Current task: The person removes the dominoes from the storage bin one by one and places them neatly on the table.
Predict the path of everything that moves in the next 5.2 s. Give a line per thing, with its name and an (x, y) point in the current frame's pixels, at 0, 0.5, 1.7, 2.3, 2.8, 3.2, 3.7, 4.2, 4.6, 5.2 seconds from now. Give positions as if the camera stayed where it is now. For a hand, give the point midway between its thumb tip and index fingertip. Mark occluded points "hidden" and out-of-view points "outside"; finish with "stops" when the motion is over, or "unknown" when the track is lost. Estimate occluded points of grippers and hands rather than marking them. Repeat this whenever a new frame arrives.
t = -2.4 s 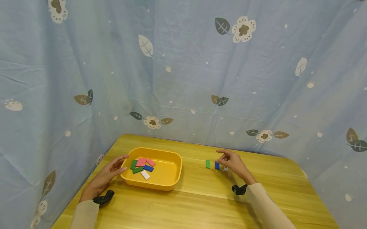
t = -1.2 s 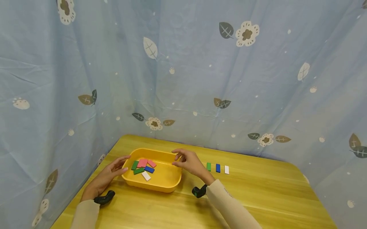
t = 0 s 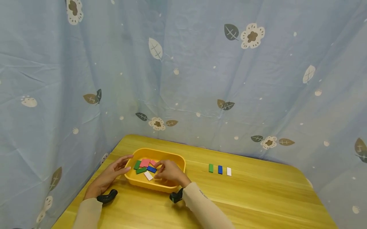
blue domino: (151, 169) (151, 170) (151, 171) (161, 161) (175, 159) (188, 158) (204, 160) (221, 165) (230, 169) (238, 172)
right hand: (152, 173) (152, 176) (149, 173) (158, 163) (173, 160) (186, 158) (202, 160) (219, 165) (229, 169) (237, 172)

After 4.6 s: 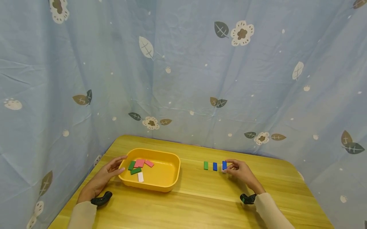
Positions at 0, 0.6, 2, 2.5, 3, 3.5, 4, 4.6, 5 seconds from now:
blue domino: (224, 165) (232, 168) hidden hidden (232, 170) stops
right hand: (223, 166) (231, 169) (223, 163) (209, 163) (192, 160) (175, 158) (160, 161) (145, 173) (141, 179)

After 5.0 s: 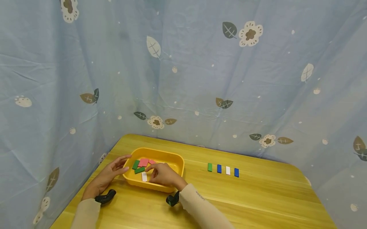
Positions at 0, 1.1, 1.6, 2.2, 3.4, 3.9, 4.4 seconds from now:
white domino: (144, 177) (144, 178) (147, 171) (155, 163) (195, 157) (210, 159) (226, 163)
right hand: (145, 178) (143, 179) (145, 173) (152, 165) (192, 158) (208, 160) (225, 163)

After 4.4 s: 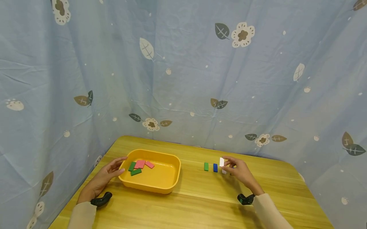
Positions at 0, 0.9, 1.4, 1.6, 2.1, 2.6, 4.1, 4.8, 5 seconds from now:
white domino: (222, 162) (239, 171) (241, 172) stops
right hand: (220, 163) (238, 171) (240, 172) (241, 172) (239, 163) (224, 156) (163, 161) (150, 165) (148, 165)

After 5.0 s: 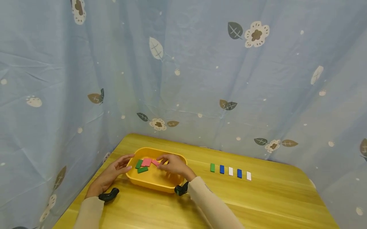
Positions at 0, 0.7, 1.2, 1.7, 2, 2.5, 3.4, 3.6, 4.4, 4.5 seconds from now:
pink domino: (155, 163) (155, 163) (155, 164) (153, 166) (154, 166) (153, 167) (159, 157) (165, 156) (193, 159) (196, 160)
right hand: (155, 164) (153, 159) (155, 166) (151, 167) (151, 168) (151, 168) (158, 159) (163, 157) (190, 160) (193, 161)

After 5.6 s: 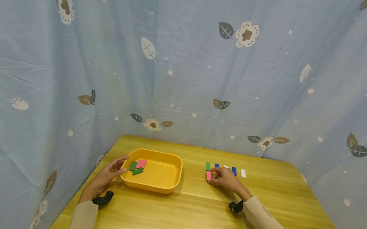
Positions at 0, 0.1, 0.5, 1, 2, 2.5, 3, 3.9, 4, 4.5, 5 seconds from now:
right hand: (207, 177) (207, 178) (206, 179) (206, 176) (171, 157) (156, 155) (147, 158) (144, 166) (144, 167) (142, 171) (140, 170)

